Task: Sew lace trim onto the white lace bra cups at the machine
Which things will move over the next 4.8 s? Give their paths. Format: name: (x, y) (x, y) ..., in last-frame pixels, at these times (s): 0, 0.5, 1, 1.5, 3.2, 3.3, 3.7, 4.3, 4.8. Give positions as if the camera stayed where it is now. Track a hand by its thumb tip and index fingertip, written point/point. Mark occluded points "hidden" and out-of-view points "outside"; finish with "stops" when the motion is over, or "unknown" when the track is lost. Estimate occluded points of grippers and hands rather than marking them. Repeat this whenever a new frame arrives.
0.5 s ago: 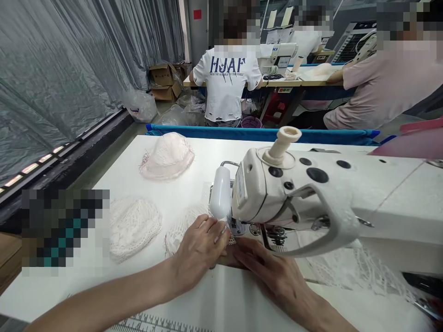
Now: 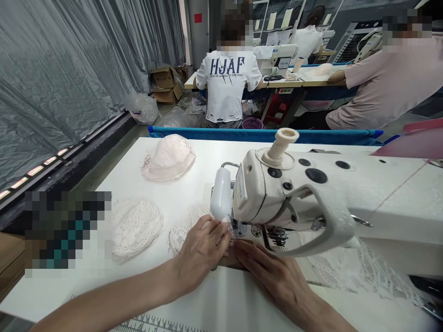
white lace bra cup: (190, 231) (197, 218) (198, 216) (198, 215) hidden hidden hidden hidden hidden
left hand: (225, 239)/(233, 235) (230, 232)/(234, 225) (232, 241)/(241, 240) (233, 242)/(240, 241) unknown
right hand: (251, 262)/(236, 254) (254, 256)/(237, 249) (253, 260)/(238, 252) (253, 262)/(238, 254) (362, 275)/(355, 280) (438, 301)/(424, 300) unknown

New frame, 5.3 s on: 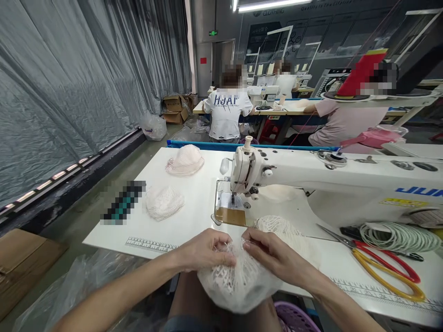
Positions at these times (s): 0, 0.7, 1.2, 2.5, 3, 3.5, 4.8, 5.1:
white lace bra cup with sheer lining: (237, 275) (239, 235) (235, 232) (234, 220) (239, 216) (237, 218) (237, 212) (235, 206)
left hand: (240, 259)/(230, 257) (227, 208)/(232, 214) (233, 215)/(239, 213) (232, 221)/(232, 222) (231, 209)/(232, 216) (234, 221)/(231, 225) (235, 219)/(237, 222) (232, 208)/(235, 208)
right hand: (243, 240)/(251, 254) (247, 211)/(245, 216) (238, 222)/(238, 221) (235, 234)/(238, 225) (246, 218)/(241, 219) (246, 224)/(240, 228) (238, 231)/(239, 224) (236, 219)/(238, 205)

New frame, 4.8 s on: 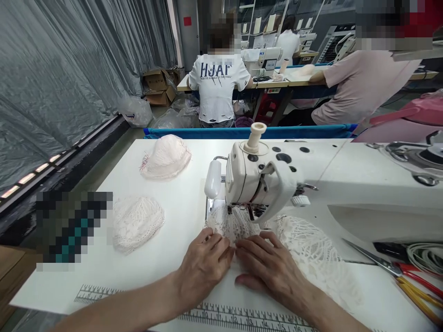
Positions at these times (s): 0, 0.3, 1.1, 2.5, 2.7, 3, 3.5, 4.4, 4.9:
white lace bra cup with sheer lining: (233, 235) (230, 224) (229, 215) (192, 252) (196, 265) (197, 263) (196, 267) (198, 266) (200, 266)
left hand: (231, 249)/(235, 250) (227, 228)/(231, 227) (225, 225)/(232, 221) (192, 282)/(194, 293) (201, 244)/(218, 251) (212, 241)/(231, 236) (221, 238)/(235, 235) (223, 225)/(219, 226) (225, 225)/(220, 224)
right hand: (236, 272)/(237, 254) (233, 245)/(235, 221) (238, 249)/(235, 225) (243, 251)/(231, 249) (233, 267)/(227, 259) (243, 263)/(232, 263) (243, 261)/(228, 259) (243, 250)/(236, 253) (244, 252)/(238, 254)

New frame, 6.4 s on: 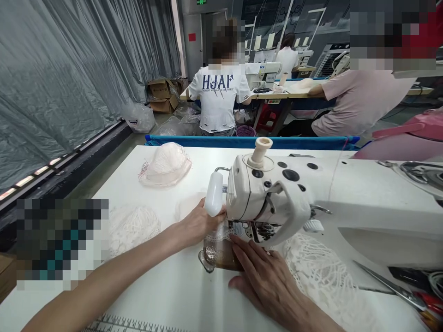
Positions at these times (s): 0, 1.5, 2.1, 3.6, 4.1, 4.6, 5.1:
white lace bra cup with sheer lining: (202, 219) (198, 215) (198, 215) (204, 283) outside outside outside
right hand: (231, 276)/(232, 248) (238, 273)/(234, 250) (232, 281)/(229, 250) (203, 308)/(210, 311) unknown

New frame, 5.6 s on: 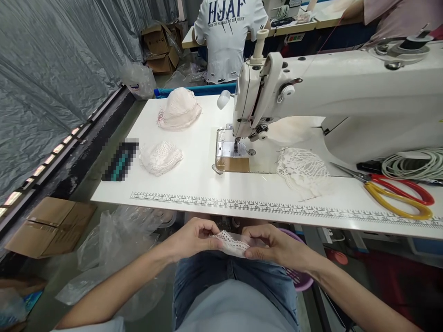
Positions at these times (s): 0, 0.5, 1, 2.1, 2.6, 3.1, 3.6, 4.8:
white lace bra cup with sheer lining: (233, 244) (229, 246) (228, 248) (231, 248) (260, 160) (258, 180) (258, 177) (250, 173)
left hand: (229, 246)/(222, 245) (224, 252)/(217, 246) (234, 258)/(226, 255) (224, 256)/(218, 249) (244, 168)/(243, 171) (236, 170)/(237, 175) (231, 171)/(235, 171) (230, 171)/(238, 170)
right hand: (244, 255)/(249, 256) (242, 254)/(246, 259) (241, 260)/(247, 259) (245, 253)/(247, 252) (272, 170)/(277, 175) (246, 156)/(244, 160) (247, 152)/(247, 158) (248, 164)/(244, 161)

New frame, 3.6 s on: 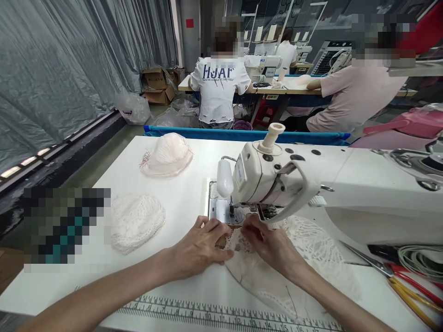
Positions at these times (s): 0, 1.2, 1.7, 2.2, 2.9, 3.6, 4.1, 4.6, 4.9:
white lace bra cup with sheer lining: (263, 272) (252, 261) (246, 223) (245, 225) (243, 223) (244, 224) (241, 222) (239, 216) (243, 216)
left hand: (227, 253)/(232, 253) (225, 252)/(236, 252) (226, 220)/(233, 217) (226, 216)/(234, 215) (225, 222)/(226, 227) (227, 224)/(234, 223) (228, 223)/(234, 224) (222, 215)/(233, 210) (218, 214)/(232, 210)
right hand: (246, 227)/(246, 234) (248, 245)/(242, 236) unknown

